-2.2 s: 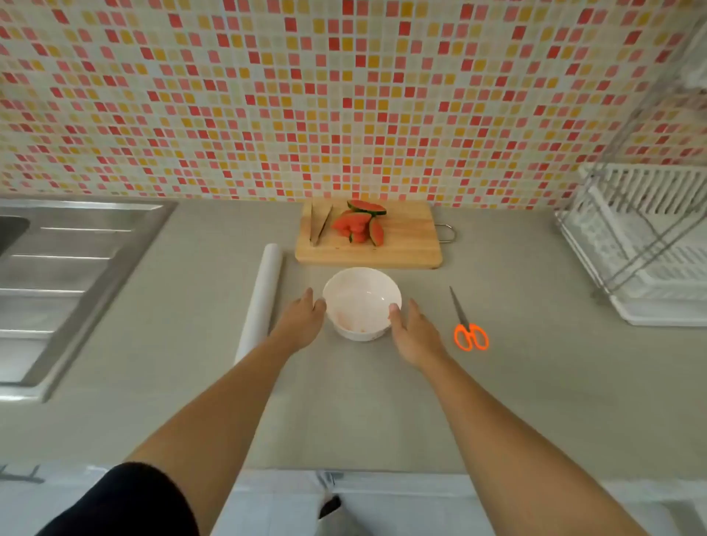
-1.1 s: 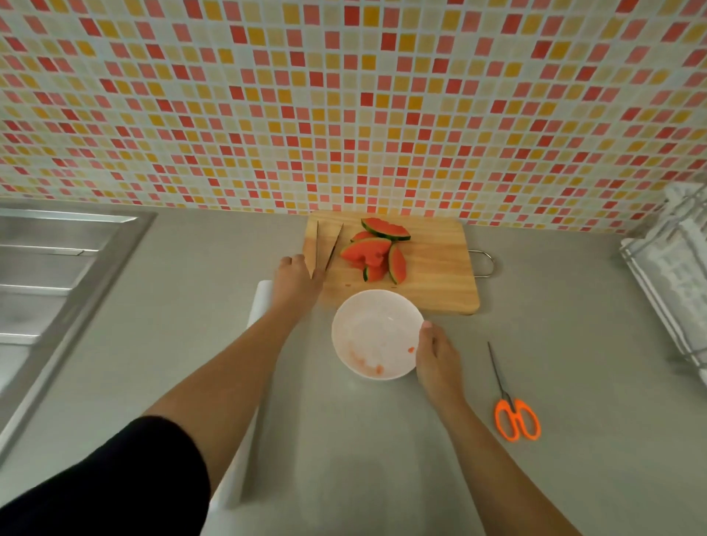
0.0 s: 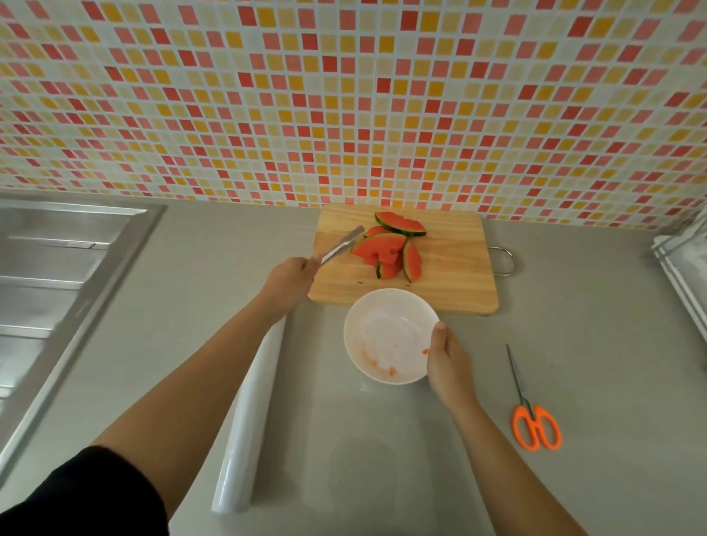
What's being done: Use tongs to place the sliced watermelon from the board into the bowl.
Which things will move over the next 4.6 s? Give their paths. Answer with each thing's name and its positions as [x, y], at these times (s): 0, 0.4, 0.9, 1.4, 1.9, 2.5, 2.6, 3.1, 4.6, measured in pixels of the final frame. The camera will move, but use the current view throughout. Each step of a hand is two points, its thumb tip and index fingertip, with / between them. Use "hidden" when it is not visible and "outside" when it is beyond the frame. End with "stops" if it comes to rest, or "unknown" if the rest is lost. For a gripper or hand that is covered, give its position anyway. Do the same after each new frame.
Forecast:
metal tongs: [338, 248] [331, 259] [345, 252] [342, 253] [355, 310] [362, 278] [360, 275] [350, 324] [334, 271]
broad notched watermelon slice: [379, 245] [379, 245] [386, 242] [396, 256] [399, 336] [404, 329] stops
long watermelon slice: [388, 270] [388, 270] [388, 270] [388, 270] [388, 270] [388, 270] [391, 260] [392, 325] [388, 360]
left hand: [318, 252]/[315, 280] [317, 254]/[312, 283] [330, 251]/[328, 268] [317, 251]/[320, 265] [339, 293]/[323, 302] [348, 273]/[341, 293] [345, 272]/[342, 289] [329, 304]/[323, 322] [329, 279]/[313, 280]
right hand: [441, 324]/[421, 333] [441, 324]/[422, 336] [441, 325]/[421, 339] [446, 325]/[420, 338] [445, 326]/[424, 347] stops

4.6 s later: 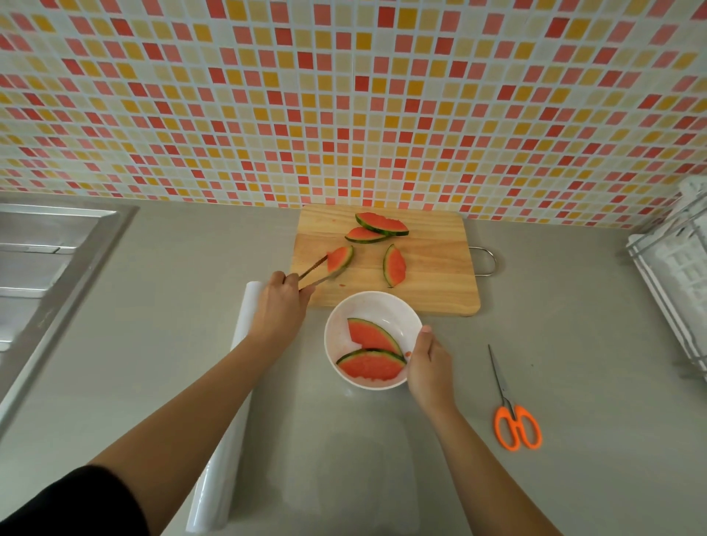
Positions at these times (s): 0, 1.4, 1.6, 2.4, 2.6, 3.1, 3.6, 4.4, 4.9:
metal tongs: [315, 274] [334, 267] [316, 258] [329, 264] [332, 320] [343, 283] [371, 265] [355, 280] [342, 315]
small watermelon slice: [340, 260] [357, 259] [349, 256] [348, 251] [374, 309] [365, 332] stops
short watermelon slice: [394, 266] [394, 266] [394, 266] [394, 266] [394, 266] [394, 266] [387, 261] [379, 276] [389, 309]
left hand: [309, 282]/[293, 284] [325, 270]/[311, 260] [306, 257]/[296, 247] [309, 272]/[312, 284] [316, 323]/[325, 327] [332, 285]/[321, 282] [350, 262]/[347, 271] [338, 285]/[337, 273] [321, 320]/[320, 304]

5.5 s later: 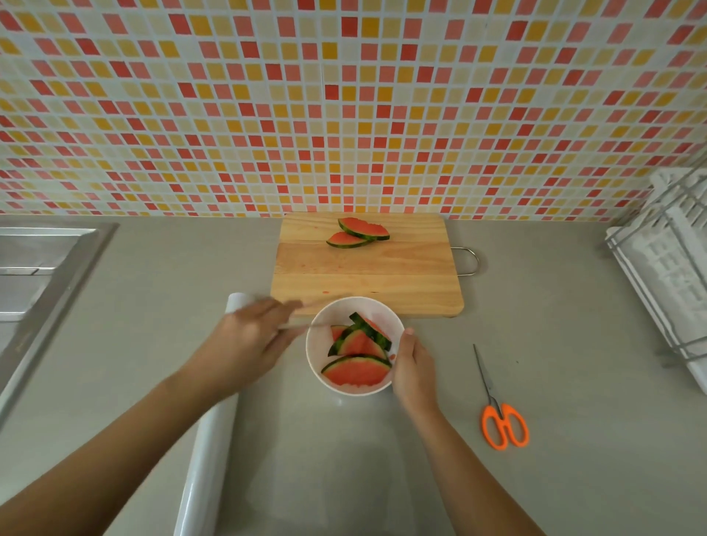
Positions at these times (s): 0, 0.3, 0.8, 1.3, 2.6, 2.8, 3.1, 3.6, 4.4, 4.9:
metal tongs: [313, 317] [347, 255] [354, 230] [324, 300] [327, 235] [328, 245] [312, 272] [321, 373] [308, 246] [312, 247]
large curved watermelon slice: [365, 229] [365, 229] [370, 229] [362, 310] [380, 367] stops
narrow watermelon slice: [348, 240] [348, 240] [348, 240] [348, 240] [354, 236] [346, 242] [339, 261] [343, 338] [342, 357] [342, 357]
left hand: [299, 317]/[294, 301] [331, 273]/[324, 251] [328, 250]/[337, 232] [292, 303]/[298, 317] [317, 236]/[318, 233] [304, 247]/[306, 257] [287, 278]/[289, 293] [314, 371]/[304, 365] [301, 262]/[295, 264] [308, 266]/[299, 270]

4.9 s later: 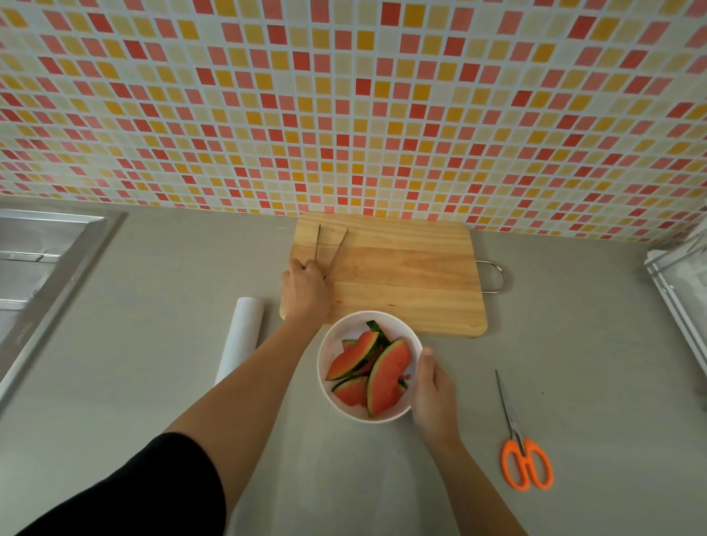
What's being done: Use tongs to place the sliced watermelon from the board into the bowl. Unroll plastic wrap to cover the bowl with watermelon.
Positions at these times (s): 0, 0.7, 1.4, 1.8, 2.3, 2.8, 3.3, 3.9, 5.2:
white bowl: [370, 367] [370, 366] [374, 450] [370, 447] [373, 487] stops
roll of plastic wrap: [226, 387] [226, 387] [226, 387] [236, 388] [280, 344] [324, 272] [336, 284] [336, 281] [341, 334]
left hand: [322, 272]/[312, 275] [320, 278]/[314, 294] [320, 390]/[317, 421] [224, 393]/[216, 408] [253, 370]/[273, 374] [298, 324]/[322, 313] [312, 339]/[338, 330] [314, 334]/[341, 316] [330, 386]/[342, 361]
right hand: [427, 349]/[401, 369] [427, 347]/[406, 378] [438, 405]/[412, 439] [436, 404]/[413, 433] [431, 404]/[425, 384] [352, 481]/[367, 421] [379, 467]/[376, 459] [375, 474]/[375, 458] [366, 425]/[368, 435]

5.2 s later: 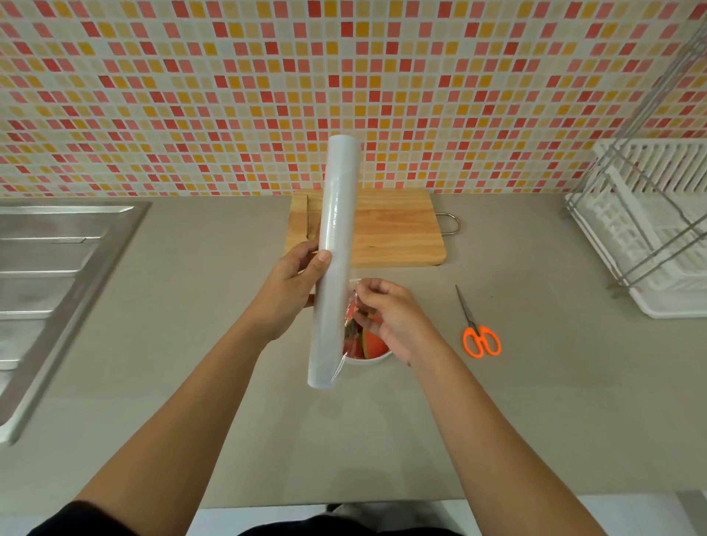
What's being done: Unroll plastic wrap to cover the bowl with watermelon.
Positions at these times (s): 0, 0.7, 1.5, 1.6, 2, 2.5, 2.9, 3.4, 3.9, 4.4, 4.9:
roll of plastic wrap: [334, 262] [344, 275] [340, 281] [340, 280] [338, 282] [334, 281] [338, 286] [336, 293] [337, 302] [333, 310] [332, 311]
left hand: [327, 250]/[334, 243] [336, 265]/[346, 256] [330, 273]/[341, 261] [331, 272]/[342, 261] [330, 276]/[341, 264] [327, 277]/[336, 263] [330, 282]/[339, 267] [330, 287]/[338, 272] [331, 294]/[338, 277] [330, 298]/[336, 283] [330, 294]/[332, 279]
right hand: [354, 288]/[355, 288] [365, 263]/[361, 260] [360, 255]/[360, 254] [357, 262]/[357, 258] [359, 259]/[362, 257] [357, 252]/[356, 243] [360, 237]/[360, 230] [363, 226]/[363, 224] [367, 214]/[369, 215] [370, 208]/[372, 202] [395, 237]/[383, 234]

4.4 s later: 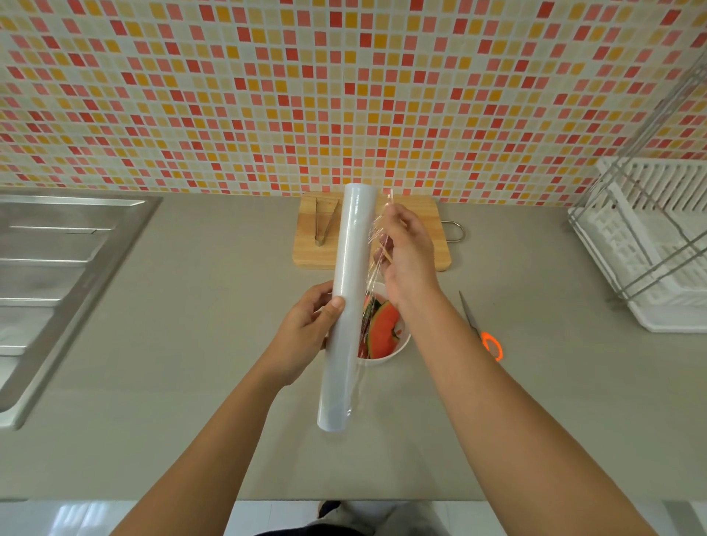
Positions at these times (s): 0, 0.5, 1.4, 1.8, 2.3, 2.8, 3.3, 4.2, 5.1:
roll of plastic wrap: [346, 307] [342, 310] [345, 308] [345, 318] [339, 305] [324, 273] [337, 266] [349, 264] [351, 302]
left hand: [341, 296]/[347, 283] [340, 292]/[342, 279] [355, 289]/[347, 295] [364, 290]/[345, 293] [351, 277]/[345, 279] [333, 250]/[333, 266] [343, 241]/[349, 251] [362, 246]/[341, 240] [377, 277]/[347, 270]
right hand: [384, 210]/[386, 205] [405, 240]/[393, 237] [403, 268]/[393, 274] [408, 273]/[399, 279] [413, 285]/[403, 281] [332, 322]/[324, 322] [354, 314]/[349, 322] [388, 309]/[384, 313] [400, 261]/[383, 275]

